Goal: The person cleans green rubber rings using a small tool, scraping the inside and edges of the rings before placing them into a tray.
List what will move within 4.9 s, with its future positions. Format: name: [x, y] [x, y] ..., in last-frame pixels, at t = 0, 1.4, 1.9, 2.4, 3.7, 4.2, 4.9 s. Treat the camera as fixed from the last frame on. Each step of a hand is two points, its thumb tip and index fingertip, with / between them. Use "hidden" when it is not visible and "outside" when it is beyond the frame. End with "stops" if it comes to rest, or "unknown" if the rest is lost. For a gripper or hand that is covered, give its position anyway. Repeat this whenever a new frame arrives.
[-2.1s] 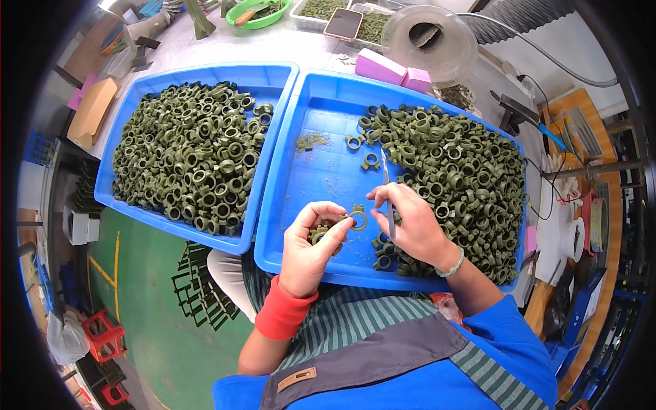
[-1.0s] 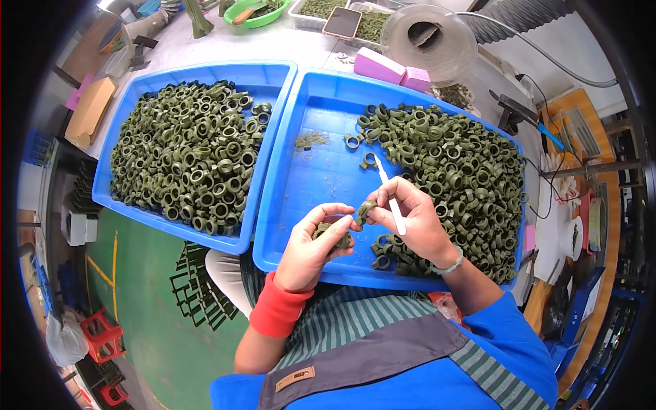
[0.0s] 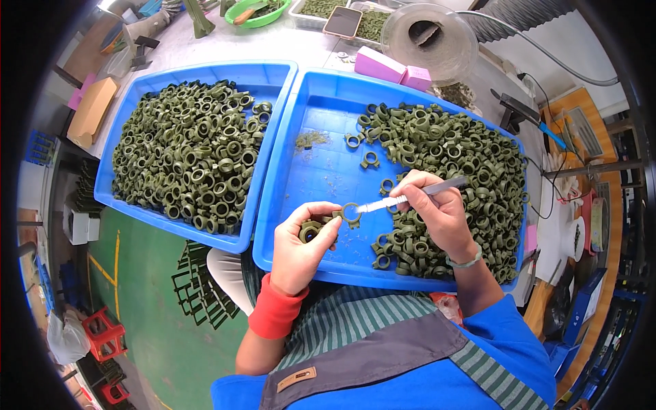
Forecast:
metal scalpel: [410, 195] [395, 192] [389, 194] [388, 202] [407, 198] [404, 225] [380, 219]
green rubber ring: [386, 187] [386, 192] [356, 207] [359, 214] [350, 232] [342, 218] [320, 236]
left hand: [340, 221]/[339, 209] [242, 179]/[218, 153] [346, 221]/[345, 201] [357, 227]/[353, 207] [340, 227]/[348, 220] [333, 217]/[339, 207] [325, 213]/[328, 203]
right hand: [408, 187]/[392, 189] [393, 193]/[391, 187] [364, 208]/[370, 201] [370, 211]/[366, 201] [396, 198]/[384, 209] [375, 227]/[376, 224] [380, 217]/[376, 212]

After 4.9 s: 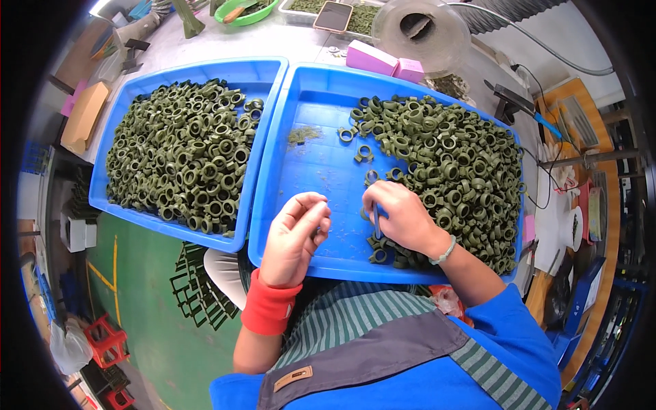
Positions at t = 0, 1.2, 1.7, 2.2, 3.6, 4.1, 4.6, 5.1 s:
metal scalpel: [376, 213] [407, 198] [408, 201] [387, 192] [386, 197] [392, 187] [413, 186] [409, 206]
green rubber ring: [316, 232] [312, 228] [314, 217] [310, 227] hidden hidden hidden hidden
green rubber ring: [367, 213] [348, 226] [346, 205] [352, 209] [328, 219] [318, 226] [314, 228] [310, 229]
green rubber ring: hidden hidden hidden hidden [352, 208] [351, 210] [352, 228] [348, 224]
left hand: [320, 209]/[323, 198] [341, 220]/[346, 217] [332, 214]/[331, 203] [337, 223]/[337, 217] [348, 218]/[349, 205] [343, 216]/[341, 203] [342, 219]/[348, 213] [340, 217]/[343, 211]
right hand: [376, 211]/[372, 206] [386, 201]/[378, 207] [382, 195]/[366, 181] [370, 211]/[365, 200] [363, 206]/[364, 199] [379, 190]/[367, 178] [412, 179]/[395, 196] [391, 206]/[385, 216]

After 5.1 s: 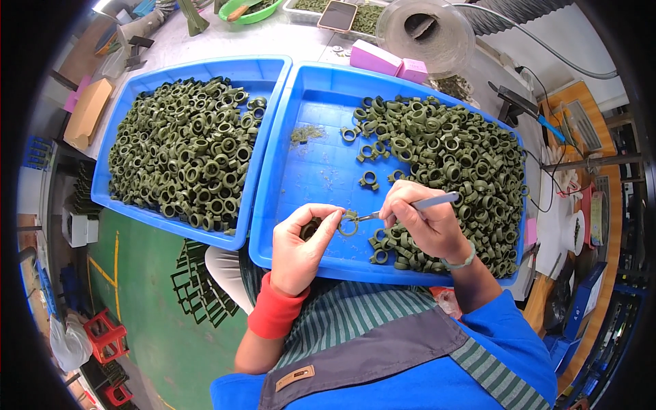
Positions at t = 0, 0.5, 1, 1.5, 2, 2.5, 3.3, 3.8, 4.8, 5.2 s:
metal scalpel: [409, 207] [402, 197] [376, 200] [396, 174] [383, 176] [388, 180] [400, 204] [390, 215] [378, 193] [377, 194]
green rubber ring: [310, 229] [305, 224] [311, 225] [294, 214] hidden hidden hidden hidden hidden hidden
green rubber ring: [347, 224] [341, 212] [349, 209] [331, 193] hidden hidden hidden hidden hidden hidden
green rubber ring: [369, 180] [369, 180] [369, 180] [369, 180] [369, 191] [353, 208] [344, 234] [332, 204] [346, 209] [351, 212]
left hand: [340, 217]/[343, 211] [330, 209]/[330, 203] [339, 216]/[338, 204] [313, 202]/[310, 186] [312, 203]/[308, 176] [342, 216]/[342, 202] [340, 223]/[347, 219] [322, 205]/[325, 196] [332, 217]/[335, 204] [337, 221]/[342, 212]
right hand: [390, 207]/[385, 217] [376, 202]/[365, 192] [360, 215]/[357, 202] [383, 180]/[373, 169] [372, 201]/[373, 185] [377, 185]/[363, 177] [387, 202]/[381, 212] [372, 220]/[369, 219] [364, 209]/[354, 194] [364, 221]/[359, 207]

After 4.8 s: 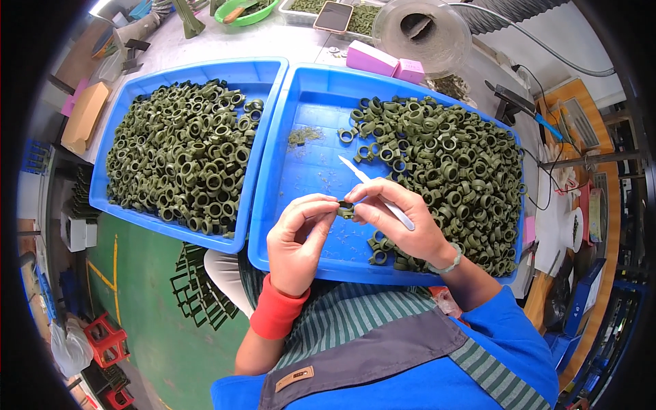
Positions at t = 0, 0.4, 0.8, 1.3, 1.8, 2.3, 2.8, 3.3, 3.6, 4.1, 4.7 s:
metal scalpel: [377, 194] [376, 195] [387, 189] [394, 207] [390, 193] [392, 191] [391, 196] [389, 191] [376, 217] [386, 203] [392, 199]
green rubber ring: [345, 210] [350, 213] [344, 208] [328, 208] [313, 222] [323, 228] [331, 237] hidden hidden hidden hidden
green rubber ring: hidden hidden hidden hidden [381, 201] [358, 208] [354, 209] [343, 208] [325, 215] hidden hidden
left hand: [331, 218]/[334, 205] [336, 222]/[341, 213] [330, 220]/[333, 212] [313, 211]/[312, 199] [330, 216]/[332, 202] [347, 218]/[351, 207] [340, 212]/[348, 203] [326, 210]/[333, 194] [318, 205]/[324, 199] [347, 220]/[350, 214] [351, 225]/[354, 212]
right hand: [363, 210]/[353, 196] [363, 222]/[358, 208] [370, 217]/[365, 201] [389, 238]/[383, 218] [374, 217]/[372, 208] [371, 208]/[371, 198] [371, 213]/[370, 205] [378, 210]/[378, 198] [376, 231]/[371, 222] [372, 206]/[364, 208] [373, 209]/[371, 209]

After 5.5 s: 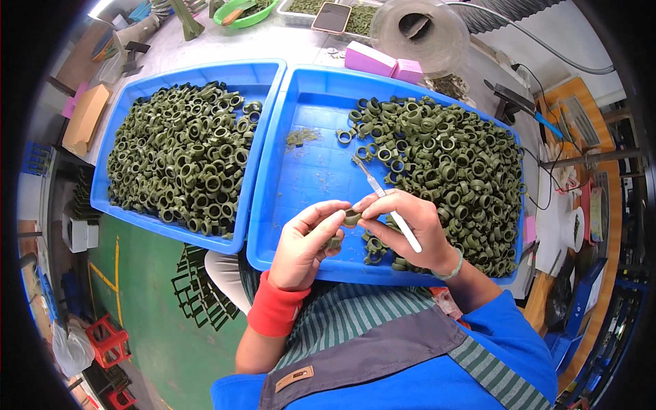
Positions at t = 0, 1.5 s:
left hand: [338, 218]/[345, 205] [353, 227]/[349, 208]

